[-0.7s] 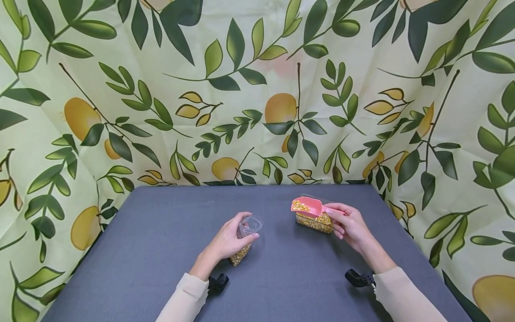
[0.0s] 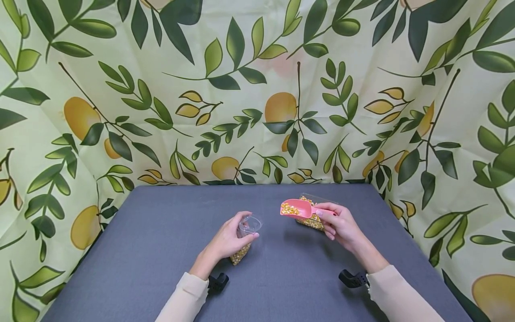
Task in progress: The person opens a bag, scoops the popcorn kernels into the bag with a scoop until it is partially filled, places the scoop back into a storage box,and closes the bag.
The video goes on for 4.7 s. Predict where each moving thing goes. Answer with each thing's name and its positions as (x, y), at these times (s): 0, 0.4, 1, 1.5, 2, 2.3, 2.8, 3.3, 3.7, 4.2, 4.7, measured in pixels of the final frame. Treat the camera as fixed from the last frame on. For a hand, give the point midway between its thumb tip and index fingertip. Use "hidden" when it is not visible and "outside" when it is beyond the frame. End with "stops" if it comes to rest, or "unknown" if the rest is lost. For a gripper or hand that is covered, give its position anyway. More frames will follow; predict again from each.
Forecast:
pink plastic scoop: (302, 209) (295, 209) (285, 210) (278, 213) (273, 218) (271, 219) (269, 220) (266, 220) (266, 220) (267, 219) (274, 214)
right hand: (319, 212) (313, 212) (302, 212) (293, 216) (288, 220) (285, 221) (281, 221) (278, 221) (276, 221) (277, 220) (286, 216)

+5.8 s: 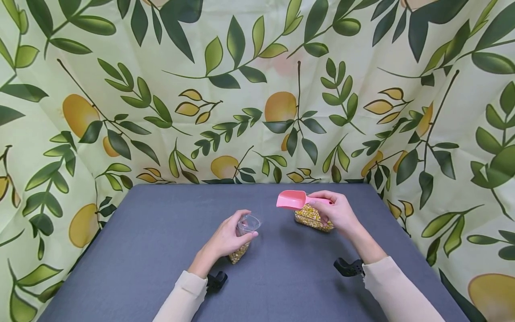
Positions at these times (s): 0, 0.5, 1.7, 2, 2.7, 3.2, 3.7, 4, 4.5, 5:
pink plastic scoop: (297, 199) (306, 200) (325, 206) (326, 209) (320, 212) (318, 213) (317, 210) stops
right hand: (312, 202) (322, 203) (340, 207) (339, 210) (330, 213) (327, 214) (326, 211) stops

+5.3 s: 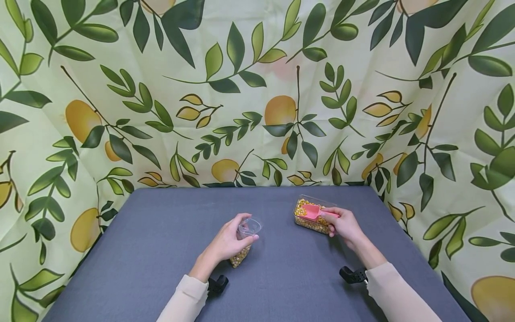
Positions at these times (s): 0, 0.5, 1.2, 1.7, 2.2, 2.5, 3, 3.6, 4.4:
pink plastic scoop: (315, 212) (316, 212) (320, 210) (320, 209) (317, 207) (314, 206) (306, 208) (293, 210) (284, 212)
right hand: (325, 214) (327, 213) (332, 213) (335, 212) (335, 211) (332, 210) (323, 210) (310, 212) (301, 213)

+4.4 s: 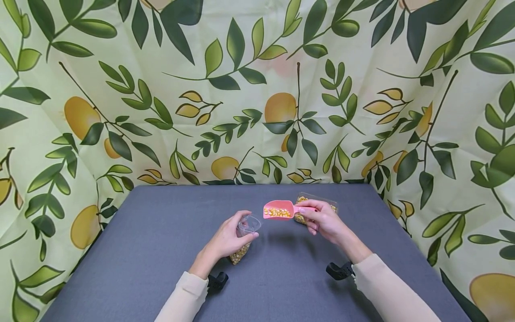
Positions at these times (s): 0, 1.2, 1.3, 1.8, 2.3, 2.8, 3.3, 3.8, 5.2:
pink plastic scoop: (284, 209) (271, 216) (271, 216) (269, 216) (267, 217) (267, 216) (269, 216) (279, 212) (312, 204)
right hand: (300, 211) (285, 216) (284, 216) (280, 215) (277, 216) (277, 217) (278, 217) (291, 213) (327, 206)

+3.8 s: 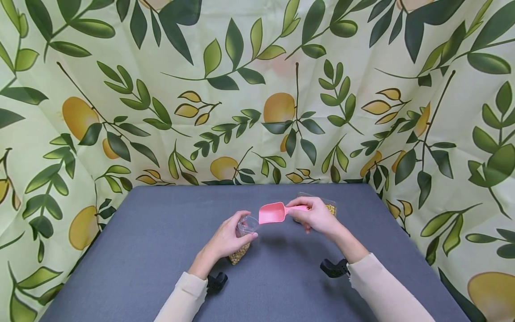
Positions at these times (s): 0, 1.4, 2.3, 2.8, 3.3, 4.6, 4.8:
pink plastic scoop: (278, 212) (310, 203) (324, 207) (324, 214) stops
right hand: (290, 213) (325, 206) (337, 210) (336, 216) (337, 217) (319, 230) (305, 232)

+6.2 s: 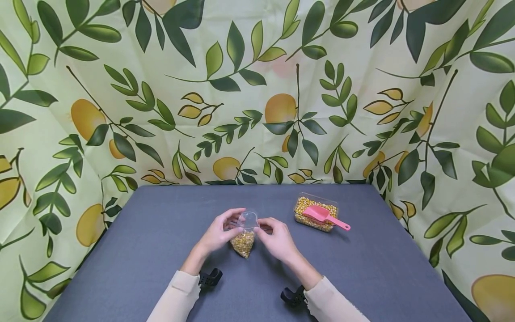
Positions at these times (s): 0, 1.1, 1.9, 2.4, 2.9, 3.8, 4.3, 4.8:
clear zip bag with kernels: (245, 233) (252, 231) (259, 233) stops
right hand: (257, 227) (267, 219) (275, 220) (267, 222) (265, 223) (260, 225) stops

